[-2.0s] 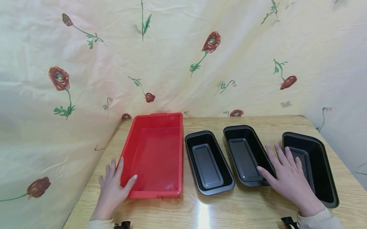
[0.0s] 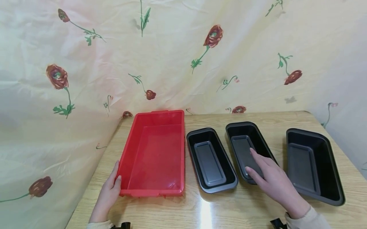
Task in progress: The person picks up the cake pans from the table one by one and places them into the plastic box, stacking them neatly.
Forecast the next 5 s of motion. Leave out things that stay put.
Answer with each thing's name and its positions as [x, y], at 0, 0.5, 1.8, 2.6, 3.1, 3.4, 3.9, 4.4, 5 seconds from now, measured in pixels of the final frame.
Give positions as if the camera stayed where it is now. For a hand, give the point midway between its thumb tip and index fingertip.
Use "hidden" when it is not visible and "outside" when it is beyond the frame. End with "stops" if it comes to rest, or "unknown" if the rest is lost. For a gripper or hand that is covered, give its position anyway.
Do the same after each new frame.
black loaf pan: [211, 160] [211, 160] [211, 160] [210, 160] [211, 161] [211, 161] [213, 160] [217, 153] [220, 149]
right hand: [254, 158] [245, 162] [234, 169] [235, 168] [236, 166] [235, 164] [236, 164] [241, 159] [245, 156]

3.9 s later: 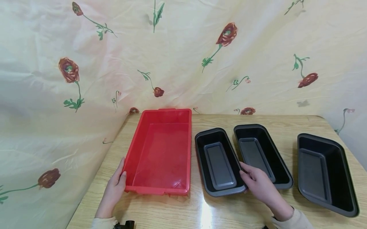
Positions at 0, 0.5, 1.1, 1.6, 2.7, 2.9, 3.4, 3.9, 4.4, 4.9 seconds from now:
black loaf pan: [220, 162] [225, 155] [229, 151] [228, 150] [220, 146] [218, 146] [213, 145] [206, 143] [199, 142] [191, 141]
right hand: [245, 167] [250, 162] [254, 160] [254, 158] [246, 153] [244, 153] [238, 151] [230, 150] [222, 148] [214, 146]

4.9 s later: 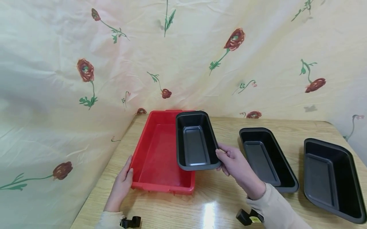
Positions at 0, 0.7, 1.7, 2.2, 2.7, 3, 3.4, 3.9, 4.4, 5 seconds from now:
black loaf pan: [197, 141] [186, 141] [173, 145] [173, 147] [173, 148] stops
right hand: [219, 147] [207, 148] [191, 151] [189, 152] [188, 154] [186, 157] [188, 156] [188, 162] [190, 157] [189, 157]

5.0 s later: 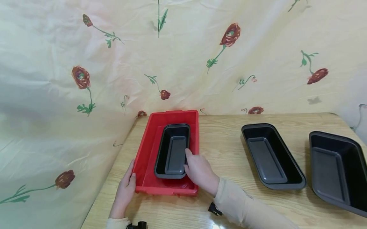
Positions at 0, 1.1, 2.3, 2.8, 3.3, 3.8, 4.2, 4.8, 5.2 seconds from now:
right hand: [190, 158] [212, 155] [257, 155] [277, 158] [297, 161] [309, 164] [310, 166] [310, 171] [310, 172]

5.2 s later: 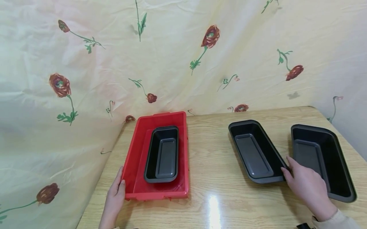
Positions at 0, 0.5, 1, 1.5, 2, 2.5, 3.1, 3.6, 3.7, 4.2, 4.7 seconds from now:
black loaf pan: [257, 151] [256, 151] [253, 151] [252, 151] [251, 151] [249, 150] [246, 146] [241, 144] [239, 144] [233, 142] [226, 141]
right hand: [291, 164] [288, 168] [283, 167] [282, 165] [280, 165] [279, 164] [277, 159] [271, 156] [270, 155] [264, 153] [256, 151]

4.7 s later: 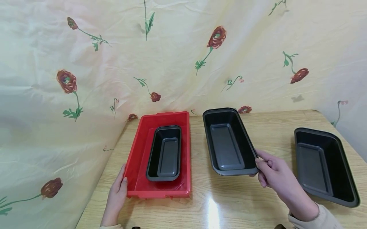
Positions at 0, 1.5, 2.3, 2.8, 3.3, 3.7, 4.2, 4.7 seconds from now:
black loaf pan: [230, 141] [202, 142] [190, 144] [183, 146] [177, 147] [173, 149] [170, 150] [168, 151]
right hand: [260, 152] [229, 151] [216, 152] [207, 152] [200, 154] [197, 155] [192, 155] [190, 156]

